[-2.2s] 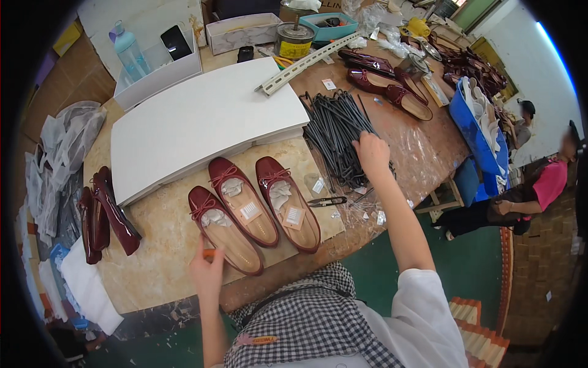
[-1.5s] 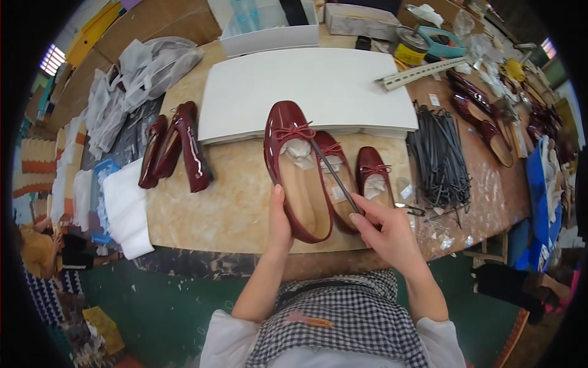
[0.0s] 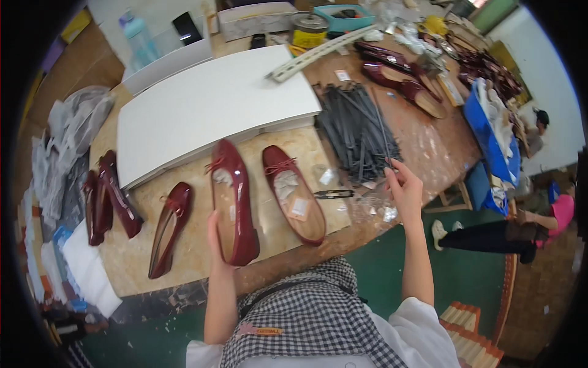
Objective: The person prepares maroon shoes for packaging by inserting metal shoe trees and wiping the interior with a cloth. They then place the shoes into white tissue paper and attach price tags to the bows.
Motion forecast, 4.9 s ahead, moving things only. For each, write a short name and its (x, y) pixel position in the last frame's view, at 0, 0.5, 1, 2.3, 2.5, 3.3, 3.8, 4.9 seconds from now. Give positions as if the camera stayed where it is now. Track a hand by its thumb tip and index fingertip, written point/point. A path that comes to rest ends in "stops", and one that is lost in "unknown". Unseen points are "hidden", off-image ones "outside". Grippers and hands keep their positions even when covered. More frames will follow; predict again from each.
maroon ballet flat: (171, 229) (171, 229) (171, 229) (171, 229) (171, 229) (89, 178) hidden hidden
maroon ballet flat with tag: (233, 202) (218, 191) (215, 196) (187, 234) (187, 234) (106, 176) hidden hidden
maroon ballet flat with tag: (294, 195) (294, 195) (294, 195) (219, 197) (219, 200) (127, 183) hidden hidden
maroon ballet flat: (424, 99) (424, 99) (424, 99) (424, 99) (424, 99) (424, 99) (427, 100) (415, 125)
maroon ballet flat: hidden hidden hidden hidden hidden hidden (430, 83) (398, 61)
maroon ballet flat: hidden hidden hidden hidden hidden hidden (389, 55) (376, 56)
maroon ballet flat: hidden hidden hidden hidden hidden hidden (389, 63) (377, 64)
dark shoe support rod: (385, 147) (231, 191) (220, 195) (187, 235) (187, 235) hidden hidden hidden
left hand: (218, 209)/(241, 197) (216, 212)/(218, 192) (213, 235)/(228, 205) (227, 216)/(230, 193) (235, 224)/(239, 197) (116, 190)/(110, 180) (136, 142)/(131, 117) (404, 186)/(419, 162)
right hand: (383, 172)/(385, 160) (261, 223)/(253, 206) (236, 223)/(233, 201) (257, 208)/(251, 193) (245, 210)/(242, 192) (355, 203)/(348, 187) (428, 121)/(430, 106) (390, 83)/(389, 60)

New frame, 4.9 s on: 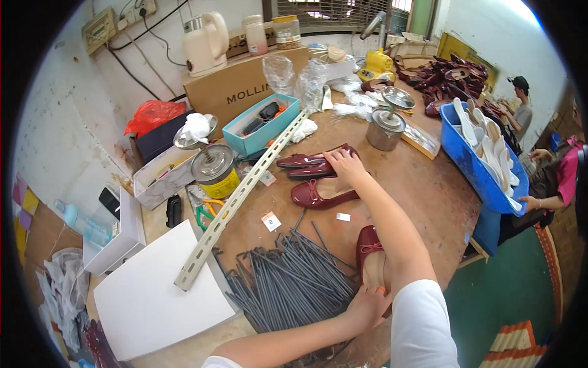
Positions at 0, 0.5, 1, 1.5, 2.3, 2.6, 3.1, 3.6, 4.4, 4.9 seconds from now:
maroon ballet flat: (372, 259) (379, 267) outside outside stops
maroon ballet flat: (323, 192) (408, 258) outside outside stops
maroon ballet flat: (335, 156) (458, 194) outside outside stops
maroon ballet flat: (308, 161) (276, 223) (232, 314) outside outside stops
maroon ballet flat: (312, 172) (279, 239) (233, 334) outside outside outside outside outside outside outside
white tissue paper sheet: hidden hidden hidden hidden (146, 308) (146, 308) (143, 311) outside (236, 366) outside
left hand: (382, 319)/(396, 283) (401, 297)/(396, 291) outside outside outside (148, 297)/(132, 278) (157, 317)/(150, 311) outside outside (153, 310)/(145, 301)
right hand: (339, 183)/(328, 154) (470, 205)/(477, 190) outside/(384, 354) outside outside outside outside outside (242, 354)/(230, 333) outside

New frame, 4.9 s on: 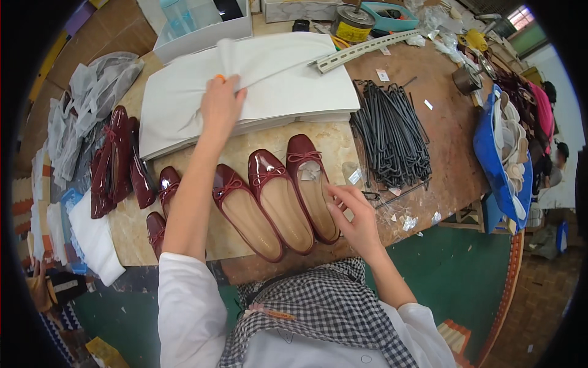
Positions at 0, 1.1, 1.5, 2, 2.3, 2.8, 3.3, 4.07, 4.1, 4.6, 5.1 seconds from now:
maroon ballet flat: (248, 213) (248, 213) (248, 213) (248, 213) (248, 213) (248, 213) (248, 213) (238, 209) (238, 208) (249, 200) (222, 178)
maroon ballet flat: (281, 201) (280, 191) (275, 186) (280, 188) stops
white tissue paper sheet: (241, 85) (273, 195) (272, 179) (269, 176) stops
white tissue paper sheet: hidden (236, 89) (236, 89) (236, 89) (231, 89) (258, 118) (242, 221) (226, 194) (226, 194) (236, 187) (215, 156)
left hand: (245, 91)/(238, 81) (322, 252)/(310, 249) (322, 248)/(309, 246) (306, 183)/(285, 171) (242, 94)/(234, 76) (294, 165)/(284, 160) (229, 193)/(214, 172) (287, 246)/(277, 248) (286, 247)/(277, 248) (229, 220)/(216, 202) (214, 196)/(222, 182)
right hand: (331, 207)/(331, 184) (286, 196)/(274, 181) (279, 189)/(275, 178) (281, 177)/(281, 150) (306, 202)/(303, 173) (337, 173)/(343, 148) (266, 236)/(241, 186) (227, 188)/(219, 170) (226, 184)/(217, 165) (375, 121)/(378, 120) (288, 208)/(280, 176)

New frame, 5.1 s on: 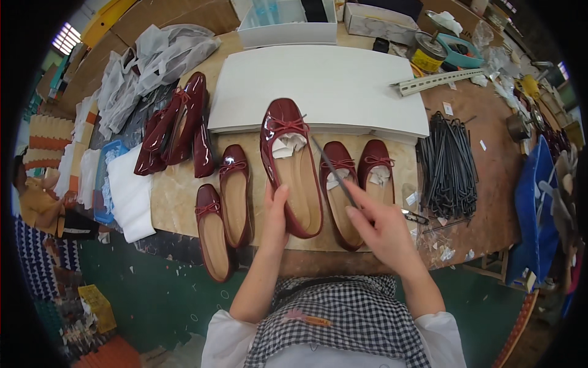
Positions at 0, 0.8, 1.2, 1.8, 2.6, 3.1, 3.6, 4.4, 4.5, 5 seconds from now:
maroon ballet flat: (291, 168) (282, 189) (267, 193) (267, 193) (267, 193) (267, 193) (267, 193) (266, 191) (271, 185) (143, 138)
maroon ballet flat: (342, 195) (342, 195) (340, 195) (323, 172) (313, 186) (313, 186) (313, 186) (303, 176) (315, 171) (157, 119)
maroon ballet flat: (377, 179) (377, 179) (377, 179) (377, 179) (377, 179) (364, 198) (336, 174) (326, 205) (329, 210) (171, 114)
dark shoe support rod: (334, 172) (285, 199) (264, 202) (264, 202) (264, 202) (264, 202) (264, 202) (260, 204) hidden hidden
dark shoe support rod: hidden hidden hidden (345, 175) (317, 192) (300, 201) (300, 201) hidden hidden hidden
dark shoe support rod: hidden hidden hidden hidden hidden (424, 150) (355, 178) (326, 206) (326, 213) hidden
white tissue paper sheet: (379, 175) (379, 175) (379, 175) (379, 175) (379, 175) (369, 176) (338, 152) (339, 188) (343, 190) hidden
white tissue paper sheet: (337, 178) (337, 178) (333, 177) (319, 152) (319, 169) (319, 169) (319, 169) (303, 170) (306, 171) hidden
white tissue paper sheet: (288, 145) (287, 168) (266, 172) (266, 172) (266, 172) (266, 172) (266, 172) (269, 173) (273, 172) hidden
left hand: (280, 183)/(289, 172) (274, 203)/(265, 185) (322, 204)/(313, 180) (317, 190)/(310, 170) (346, 211)/(332, 178) (344, 201)/(357, 202) (317, 190)/(322, 171) (310, 208)/(305, 188) (304, 209)/(304, 190) (165, 113)/(158, 111)
right hand: (357, 210)/(355, 180) (384, 185)/(384, 174) (438, 173)/(444, 182) (360, 209)/(352, 188) (431, 177)/(440, 177) (423, 186)/(427, 171) (369, 213)/(367, 189) (397, 206)/(392, 195) (396, 205)/(390, 193) (384, 220)/(377, 209)

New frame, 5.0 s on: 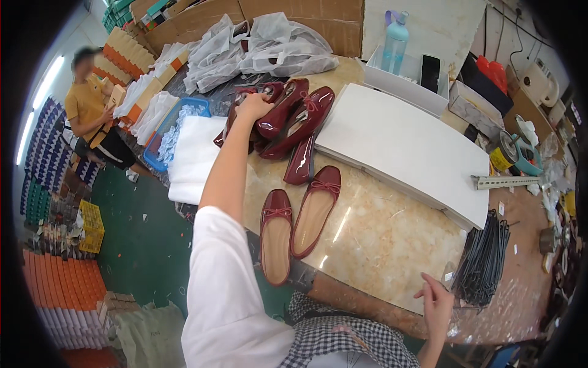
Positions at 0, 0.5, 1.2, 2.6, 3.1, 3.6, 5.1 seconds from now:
maroon ballet flat: (277, 236) (285, 236) (400, 251) (400, 251) (400, 251) (400, 251) (382, 247)
maroon ballet flat: (315, 212) (327, 219) (426, 262) (424, 260) (431, 252) stops
white tissue paper sheet: (404, 147) (404, 147) (419, 151) (428, 253) (433, 242) stops
white tissue paper sheet: hidden hidden hidden (425, 159) (421, 153) (416, 293) (388, 229)
left hand: (273, 102)/(265, 96) (276, 245)/(268, 222) (421, 144)/(421, 124) (403, 319)/(399, 306) (418, 156)/(422, 131) (424, 281)/(428, 274) (359, 255)/(369, 230)
right hand: (426, 285)/(424, 275) (323, 272)/(328, 259) (408, 310)/(418, 299) (423, 256)/(432, 239) (435, 269)/(443, 254) (420, 275)/(417, 259) (481, 273)/(486, 272)

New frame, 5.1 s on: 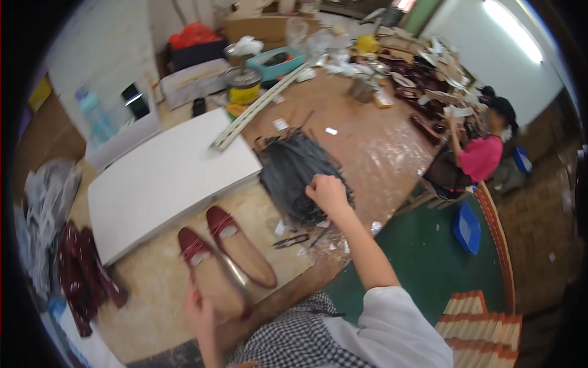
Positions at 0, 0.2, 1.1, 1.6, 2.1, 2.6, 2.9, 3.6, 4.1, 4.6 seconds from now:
maroon ballet flat: (213, 273) (209, 271) (191, 262) (175, 287) stops
maroon ballet flat: (241, 247) (241, 247) (241, 247) (241, 247) (227, 259) (200, 258) (196, 265) (236, 258) (236, 256) (242, 252)
dark shoe support rod: hidden hidden (198, 253) (185, 276) (174, 296) stops
dark shoe support rod: hidden hidden hidden hidden (302, 195) (203, 265) (196, 269) (237, 264) (240, 260) (247, 255)
white tissue paper sheet: (228, 232) (228, 232) (228, 232) (228, 232) (216, 235) (192, 238) (188, 244) hidden hidden hidden
white tissue paper sheet: (201, 258) (198, 248) (178, 240) hidden hidden hidden hidden hidden hidden hidden
white fabric bags: (91, 345) (91, 345) (91, 345) (91, 345) (91, 345) (91, 345) (91, 345) (91, 345) (84, 341) (100, 334)
left hand: (206, 298)/(191, 275) (193, 290)/(208, 273) (185, 290)/(186, 268) (205, 277)/(184, 263) (224, 267)/(236, 256) (201, 274)/(204, 259) (197, 288)/(201, 262) (151, 307)/(141, 299) (115, 365)/(105, 361) (115, 351)/(103, 342)
right hand: (313, 187)/(318, 181) (320, 189)/(323, 178) (208, 279)/(203, 263) (315, 189)/(320, 188) (308, 207)/(310, 199) (244, 279)/(231, 267) (228, 276)/(220, 261) (255, 263)/(250, 248) (259, 272)/(255, 254) (282, 285)/(280, 267)

